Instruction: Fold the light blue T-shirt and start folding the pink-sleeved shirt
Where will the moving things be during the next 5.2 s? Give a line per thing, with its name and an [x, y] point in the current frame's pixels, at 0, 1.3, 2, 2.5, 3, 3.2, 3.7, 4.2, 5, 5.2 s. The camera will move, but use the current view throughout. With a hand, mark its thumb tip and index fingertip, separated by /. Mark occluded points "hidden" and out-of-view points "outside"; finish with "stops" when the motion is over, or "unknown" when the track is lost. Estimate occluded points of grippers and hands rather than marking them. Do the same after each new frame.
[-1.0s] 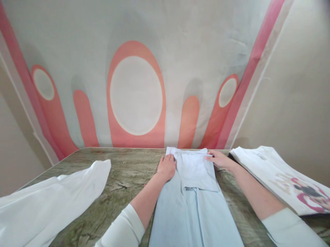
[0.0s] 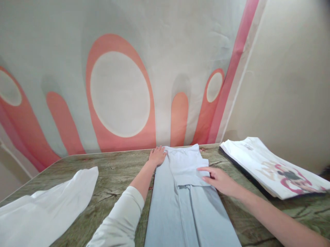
light blue T-shirt: [188, 198] [189, 202] [190, 205] [191, 203] [190, 202] [189, 205] [190, 212] [190, 211] [189, 196] [188, 196]
left hand: [166, 153]/[165, 148] [186, 188]/[184, 174] [200, 197]/[199, 187] [217, 214]/[215, 193] [201, 191]/[203, 178] [189, 186]/[188, 171] [180, 189]/[181, 188] [183, 190]/[188, 187] [207, 178]/[202, 166] [209, 182]/[203, 167]
right hand: [202, 178]/[198, 168] [207, 165]/[210, 166] [210, 163]/[209, 160] [207, 162]/[207, 157] [206, 159]/[201, 158] [202, 167]/[195, 161] [207, 165]/[203, 159] [199, 166]/[195, 165] [195, 158]/[190, 153] [200, 150]/[197, 146]

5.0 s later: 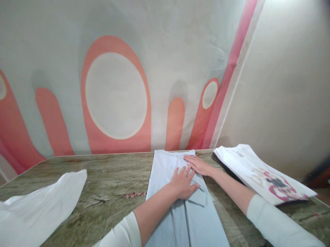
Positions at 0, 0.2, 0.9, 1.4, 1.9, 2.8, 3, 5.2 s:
light blue T-shirt: [181, 202] [181, 203] [182, 202] [179, 203] [179, 203] [181, 203] [181, 204] outside
left hand: [200, 184]/[196, 171] [202, 188]/[196, 173] [202, 188]/[196, 174] [163, 159]/[165, 156] [159, 156]/[155, 150] [159, 150]/[153, 143] [158, 149]/[154, 144] unknown
right hand: [189, 163]/[184, 157] [195, 155]/[192, 151] [181, 157]/[179, 152] [176, 168]/[172, 160] [180, 163]/[179, 156] [191, 148]/[191, 149] [193, 147]/[192, 149] outside

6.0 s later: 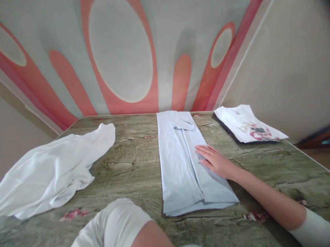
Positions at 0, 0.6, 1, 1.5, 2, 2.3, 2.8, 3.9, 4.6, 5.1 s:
light blue T-shirt: [188, 159] [186, 158] [187, 159] [186, 159] [186, 159] [186, 158] [181, 148] [179, 139] stops
right hand: [201, 161]/[194, 151] [200, 170]/[191, 162] [196, 165]/[189, 163] [182, 151]/[177, 150] [182, 151]/[177, 150] [180, 150]/[178, 145] [172, 140]/[173, 132] [180, 125]/[177, 123] [176, 129]/[172, 128] [175, 131]/[171, 130]

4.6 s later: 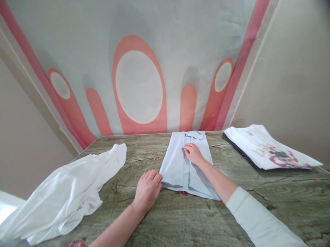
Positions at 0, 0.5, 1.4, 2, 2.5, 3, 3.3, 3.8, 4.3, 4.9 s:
light blue T-shirt: [189, 162] [190, 162] [189, 160] [188, 160] [187, 160] [187, 162] [187, 162] [186, 165] [187, 170] [188, 180]
left hand: [159, 182]/[162, 182] [161, 183]/[167, 181] [159, 185]/[164, 179] [157, 185]/[161, 180] [159, 184]/[169, 174] [157, 185]/[165, 178] [157, 186]/[162, 184] [158, 198]/[162, 196] [180, 220]/[180, 199] outside/[190, 232]
right hand: [186, 150]/[182, 149] [185, 152]/[181, 151] [181, 186]/[178, 186] [186, 184]/[178, 181] [185, 189]/[178, 187] [186, 177]/[181, 176] [191, 167]/[190, 159] [188, 179]/[187, 164] [192, 190]/[188, 171] [193, 213]/[186, 186]

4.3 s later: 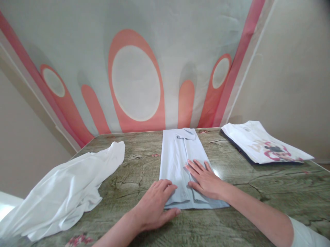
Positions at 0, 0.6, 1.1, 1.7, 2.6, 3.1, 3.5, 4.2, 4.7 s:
light blue T-shirt: [185, 165] [185, 175] [188, 180] [186, 181] stops
left hand: [177, 213]/[178, 193] outside/[187, 223] [180, 215]/[185, 190] [178, 206]/[182, 187] [180, 166]/[182, 158] [183, 158]/[189, 153] [183, 158]/[188, 157] [183, 159]/[188, 159] [182, 160]/[188, 159]
right hand: [189, 185]/[185, 167] [190, 206]/[184, 181] [187, 163]/[183, 163] [178, 153]/[175, 149] [189, 167]/[185, 157] [194, 164]/[191, 162] stops

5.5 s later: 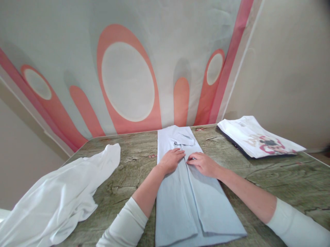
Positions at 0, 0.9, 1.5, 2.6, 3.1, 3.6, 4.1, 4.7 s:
left hand: [180, 160]/[187, 156] [185, 154]/[187, 148] [185, 154]/[186, 148] [189, 164]/[191, 158] [196, 217]/[197, 190] [187, 214]/[189, 189] [176, 202]/[182, 188] [160, 183]/[161, 174]
right hand: [194, 163]/[186, 165] [189, 168]/[184, 164] [195, 189]/[187, 171] [199, 205]/[190, 178] [199, 206]/[190, 180] [199, 207]/[188, 182] [194, 193]/[185, 177] [184, 198]/[183, 198]

